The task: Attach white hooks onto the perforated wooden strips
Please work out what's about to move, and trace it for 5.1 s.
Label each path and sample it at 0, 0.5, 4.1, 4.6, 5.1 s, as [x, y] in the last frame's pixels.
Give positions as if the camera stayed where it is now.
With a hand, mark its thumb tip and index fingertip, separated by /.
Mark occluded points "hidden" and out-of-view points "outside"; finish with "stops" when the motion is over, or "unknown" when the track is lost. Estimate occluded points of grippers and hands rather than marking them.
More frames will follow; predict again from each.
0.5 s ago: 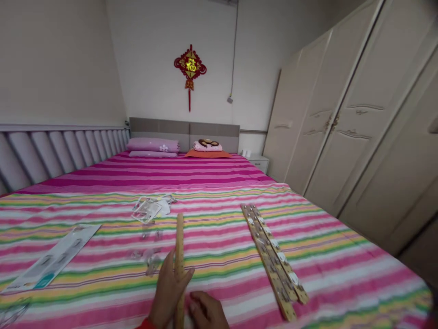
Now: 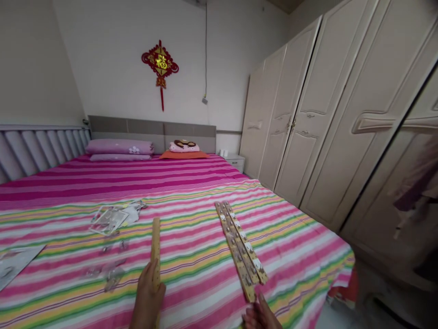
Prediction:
perforated wooden strip: [155, 270] [167, 263] [151, 265] stops
perforated wooden strip: [233, 249] [231, 250] hidden hidden [158, 262]
left hand: [160, 280]/[159, 260] [172, 280]/[170, 264] unknown
right hand: [256, 288]/[254, 303] [244, 275]/[239, 284] unknown

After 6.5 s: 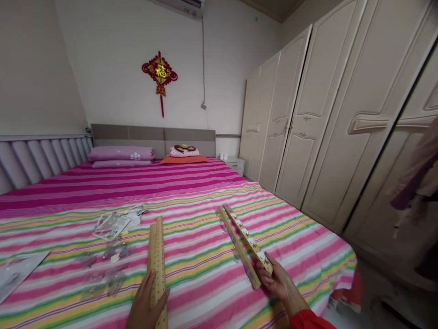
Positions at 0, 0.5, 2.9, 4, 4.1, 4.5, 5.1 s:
perforated wooden strip: [247, 238] [170, 244] [139, 275] [169, 270] stops
left hand: [164, 288]/[156, 272] [161, 276]/[152, 262] [91, 228]/[98, 235] [168, 287]/[162, 269] [169, 289]/[163, 270] [167, 289]/[164, 271] [166, 285]/[162, 274]
right hand: [261, 251]/[259, 257] [180, 256]/[175, 265] [164, 294]/[155, 290] [171, 300]/[170, 286] unknown

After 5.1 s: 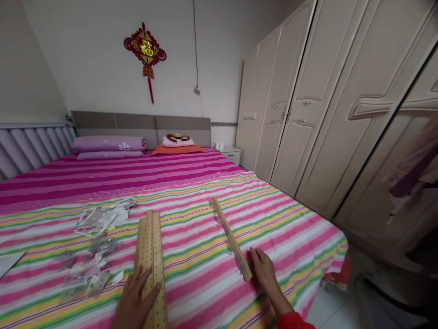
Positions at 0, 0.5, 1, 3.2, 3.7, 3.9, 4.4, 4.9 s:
perforated wooden strip: [231, 238] [232, 238] [228, 233] [233, 226] stops
bunch of clear adhesive hooks: [219, 224] [219, 224] [219, 224] [219, 224] [211, 207] [210, 205] [201, 208] [101, 248]
left hand: [155, 283]/[151, 270] [161, 291]/[161, 276] [167, 293]/[170, 281] unknown
right hand: [250, 246]/[252, 260] [242, 245]/[245, 259] [236, 238]/[234, 248] [217, 238]/[222, 222] [209, 211]/[216, 199] [208, 208]/[214, 200] [201, 206]/[200, 210] [106, 241]/[109, 252]

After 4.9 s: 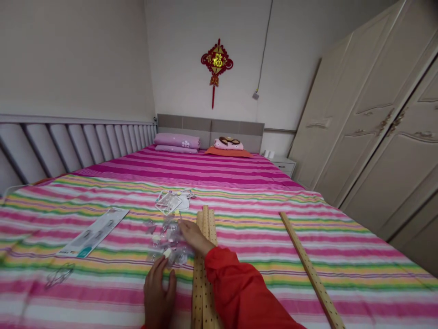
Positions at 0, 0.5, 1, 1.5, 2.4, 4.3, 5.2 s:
perforated wooden strip: [309, 267] [309, 267] [309, 266] [230, 265] [225, 274] stops
bunch of clear adhesive hooks: [177, 226] [178, 240] [173, 240] [173, 240] [173, 240] hidden hidden
left hand: [172, 271]/[169, 260] [172, 270]/[170, 260] [174, 270]/[172, 261] [172, 270]/[170, 261] outside/[208, 293] [161, 271]/[168, 283] [162, 255]/[160, 261]
right hand: [181, 221]/[181, 232] [184, 244]/[179, 244] [318, 290]/[317, 286] [237, 292]/[234, 276] [226, 313]/[223, 287] unknown

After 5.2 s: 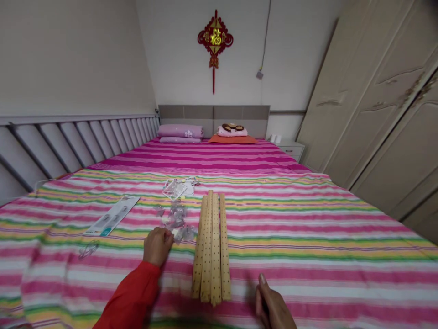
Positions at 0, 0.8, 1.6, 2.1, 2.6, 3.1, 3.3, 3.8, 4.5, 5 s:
white adhesive hook: [175, 233] [173, 236] [175, 232] [198, 258] [222, 267] [235, 283] [239, 288] [240, 288] [239, 294] [242, 281]
left hand: [170, 233]/[169, 238] [170, 239]/[174, 232] [176, 234]/[173, 222] [198, 258]/[197, 241] [225, 273]/[220, 258] [235, 286]/[235, 271] [239, 285]/[234, 272] [235, 278]/[242, 284] [232, 279]/[235, 282] [239, 273]/[238, 284]
right hand: [260, 274]/[261, 316] [253, 278]/[254, 319] [246, 281]/[248, 308] [227, 288]/[227, 309] [242, 289]/[240, 312] [230, 305]/[233, 271] [235, 299]/[234, 272] [233, 301]/[236, 271] [242, 285]/[235, 278] [244, 279]/[242, 279]

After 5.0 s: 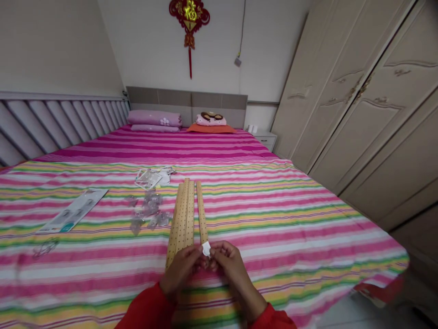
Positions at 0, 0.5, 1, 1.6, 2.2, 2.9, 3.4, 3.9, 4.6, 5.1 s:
left hand: [207, 245]/[206, 255] [208, 249]/[204, 248] [207, 251]/[208, 250] [201, 254]/[206, 253] [200, 257]/[206, 249] [207, 239]/[207, 228] [191, 235]/[192, 227] [158, 228]/[162, 227] [164, 225]/[163, 226] [165, 223]/[164, 224]
right hand: [210, 249]/[210, 250] [207, 244]/[209, 247] [207, 246]/[211, 251] [207, 246]/[211, 252] [207, 246]/[213, 254] [207, 263]/[209, 261] [211, 266]/[211, 264] [224, 256]/[222, 262] [226, 254]/[224, 260] [226, 253]/[225, 259]

